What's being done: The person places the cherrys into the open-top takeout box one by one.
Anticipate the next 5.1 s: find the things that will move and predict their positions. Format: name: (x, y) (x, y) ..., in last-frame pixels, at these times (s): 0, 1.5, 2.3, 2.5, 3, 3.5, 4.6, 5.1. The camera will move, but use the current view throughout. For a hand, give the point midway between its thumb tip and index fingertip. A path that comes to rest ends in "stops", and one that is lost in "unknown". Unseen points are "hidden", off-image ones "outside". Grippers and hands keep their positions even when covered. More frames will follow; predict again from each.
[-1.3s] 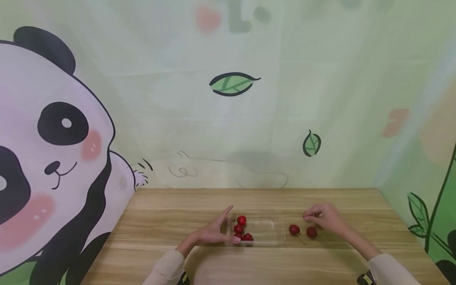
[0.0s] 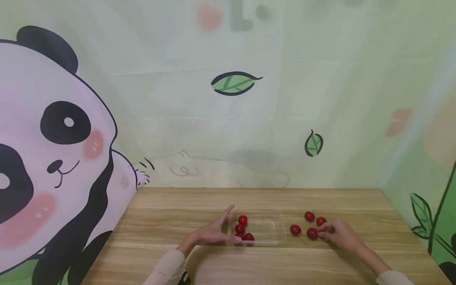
red cherry: (312, 234) (293, 216) (264, 220) (260, 222) (253, 225) (251, 228) stops
right hand: (308, 227) (290, 212) (265, 215) (261, 217) (254, 219) (253, 222) (280, 213) (294, 226)

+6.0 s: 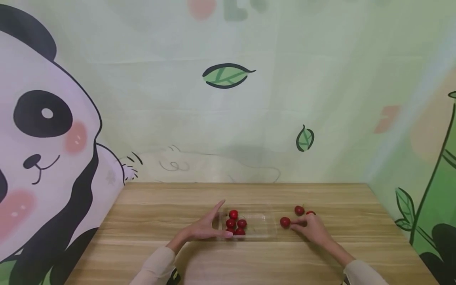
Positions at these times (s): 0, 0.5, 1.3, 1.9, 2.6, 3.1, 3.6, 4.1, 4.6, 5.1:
red cherry: (285, 222) (283, 215) (267, 204) (253, 208) (243, 212) (242, 215) stops
right hand: (283, 219) (281, 213) (267, 202) (255, 205) (245, 208) (244, 210) (244, 211) (257, 203) (279, 193) (290, 191)

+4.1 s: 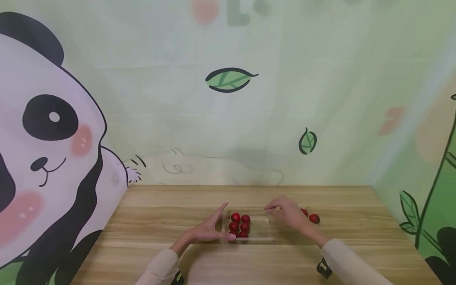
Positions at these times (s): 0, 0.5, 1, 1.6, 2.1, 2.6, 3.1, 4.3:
red cherry: (304, 212) (304, 212) (304, 212) (304, 212) (304, 212) (303, 213) (300, 207) (293, 203)
right hand: (260, 205) (282, 195) (293, 193) (297, 202) (297, 203) (297, 206) (296, 204) (291, 199)

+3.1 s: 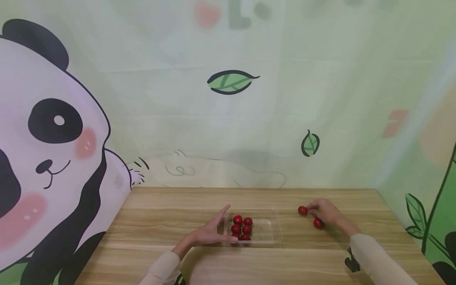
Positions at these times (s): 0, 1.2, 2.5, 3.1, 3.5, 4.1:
red cherry: (303, 211) (296, 207) (262, 232) (258, 237) stops
right hand: (299, 207) (293, 202) (261, 222) (256, 228) (257, 229) (277, 206)

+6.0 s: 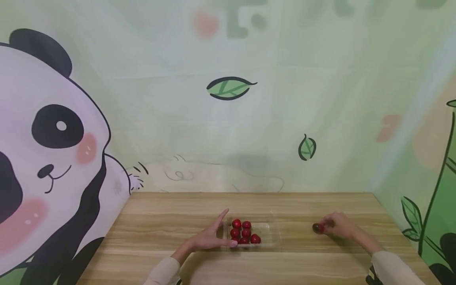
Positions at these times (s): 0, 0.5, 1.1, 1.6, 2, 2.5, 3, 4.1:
red cherry: (318, 228) (312, 228) (299, 221) (285, 218) (274, 217) (263, 222) (259, 227) (255, 231)
right hand: (313, 223) (308, 223) (295, 217) (282, 213) (273, 212) (263, 216) (259, 221) (255, 225)

